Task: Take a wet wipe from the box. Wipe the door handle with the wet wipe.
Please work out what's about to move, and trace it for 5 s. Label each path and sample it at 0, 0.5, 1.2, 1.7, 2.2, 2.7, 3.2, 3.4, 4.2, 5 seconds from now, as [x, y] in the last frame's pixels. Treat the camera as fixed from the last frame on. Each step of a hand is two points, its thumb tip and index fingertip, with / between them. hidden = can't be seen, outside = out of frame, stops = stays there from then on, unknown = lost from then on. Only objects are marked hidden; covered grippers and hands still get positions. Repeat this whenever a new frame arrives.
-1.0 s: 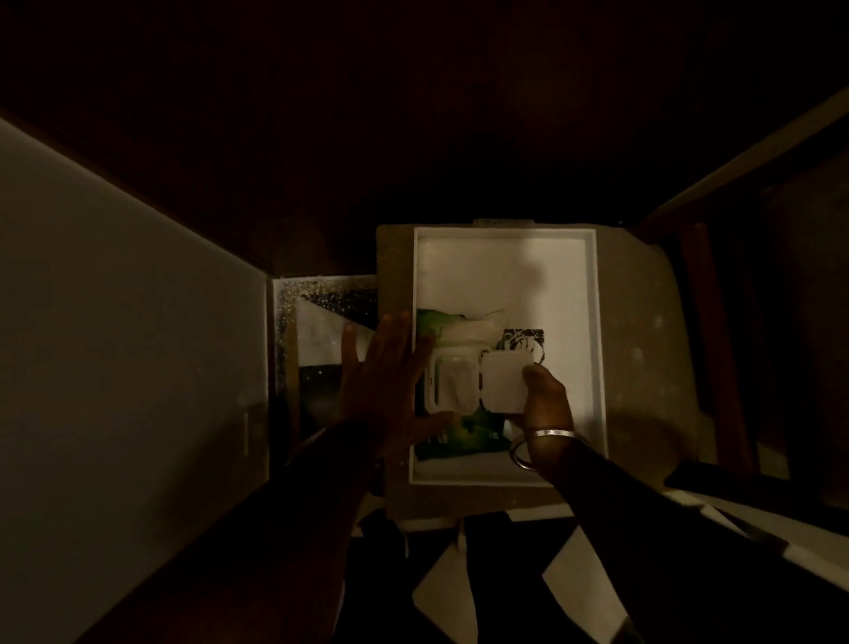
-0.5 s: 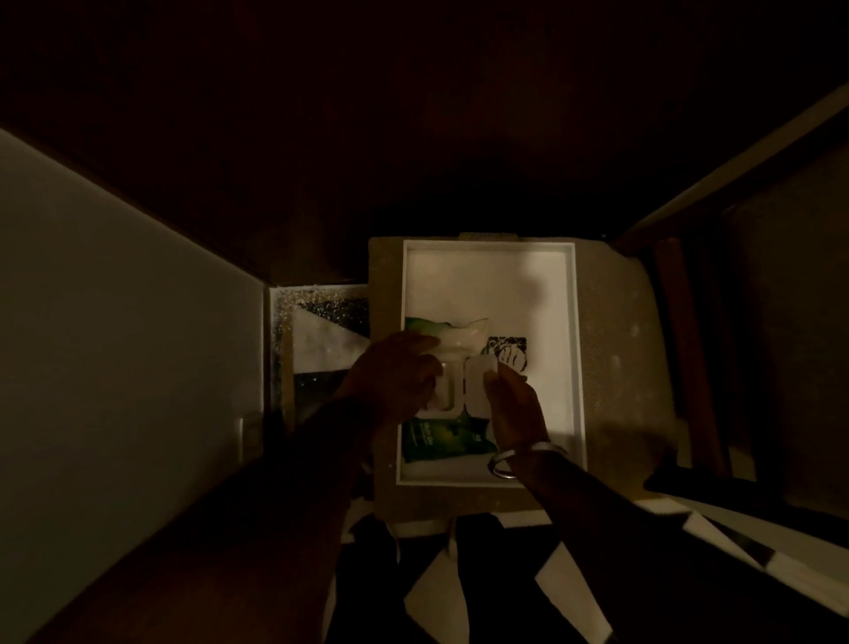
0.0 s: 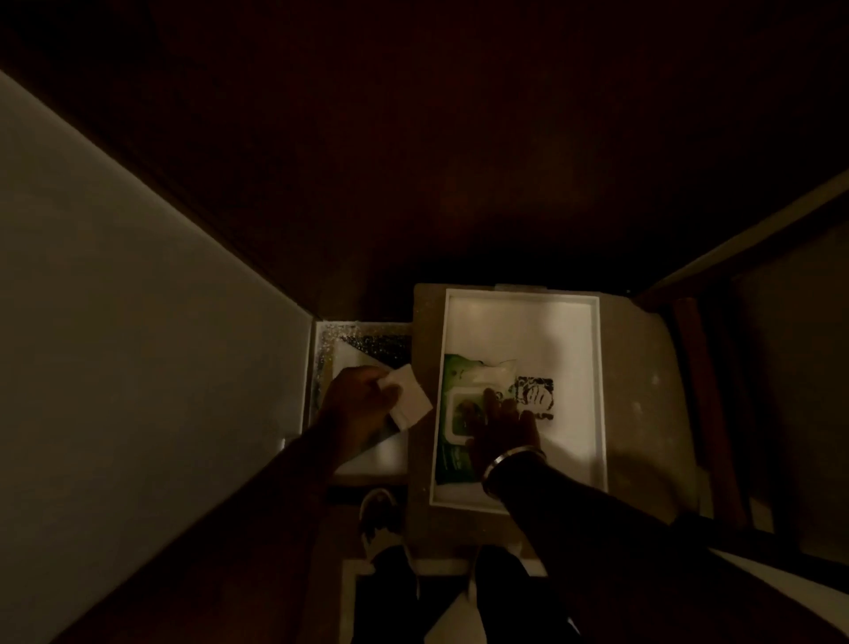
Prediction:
white wet wipe: [406, 396] [357, 267] hidden outside outside outside outside outside outside outside
green wet wipe pack with flip lid: [471, 417] [533, 535] hidden hidden hidden hidden hidden hidden hidden hidden
left hand: [395, 385]/[399, 385] [319, 243]/[356, 257] unknown
right hand: [473, 441]/[470, 398] [356, 278]/[352, 244] unknown

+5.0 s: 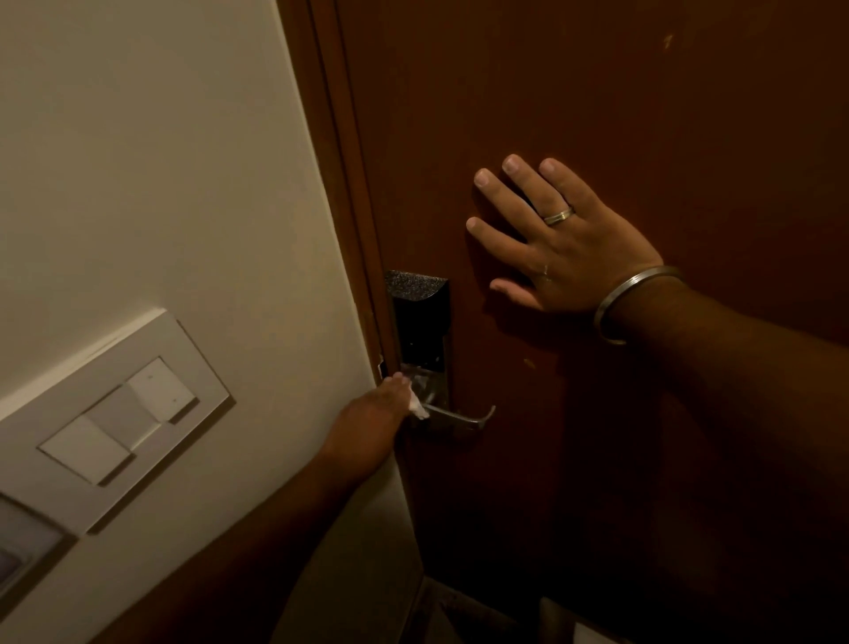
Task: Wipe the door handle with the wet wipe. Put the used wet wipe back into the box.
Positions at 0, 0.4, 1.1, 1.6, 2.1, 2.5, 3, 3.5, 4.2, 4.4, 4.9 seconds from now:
white wet wipe: [415, 402] [424, 413] [432, 386] [429, 395] [432, 388] [430, 392] [435, 399] [433, 406] [415, 398] [449, 413] [495, 439]
left hand: [403, 410]/[412, 387] [417, 411]/[425, 382] [436, 392]/[437, 387] [429, 409]/[435, 394] [418, 380]/[424, 391] [416, 388]/[419, 394] [423, 424]/[436, 402] [408, 422]/[423, 393] [388, 421]/[408, 388] [433, 428]/[446, 395] [504, 469]/[513, 423]
right hand: [490, 274]/[474, 201] [490, 271]/[473, 198] [490, 269]/[473, 199] [491, 270]/[474, 200] [490, 271]/[473, 201] [490, 270]/[473, 200] [490, 271]/[472, 201] [490, 269]/[473, 200] [495, 269]/[476, 203] [496, 271]/[478, 204] [566, 479]/[556, 412]

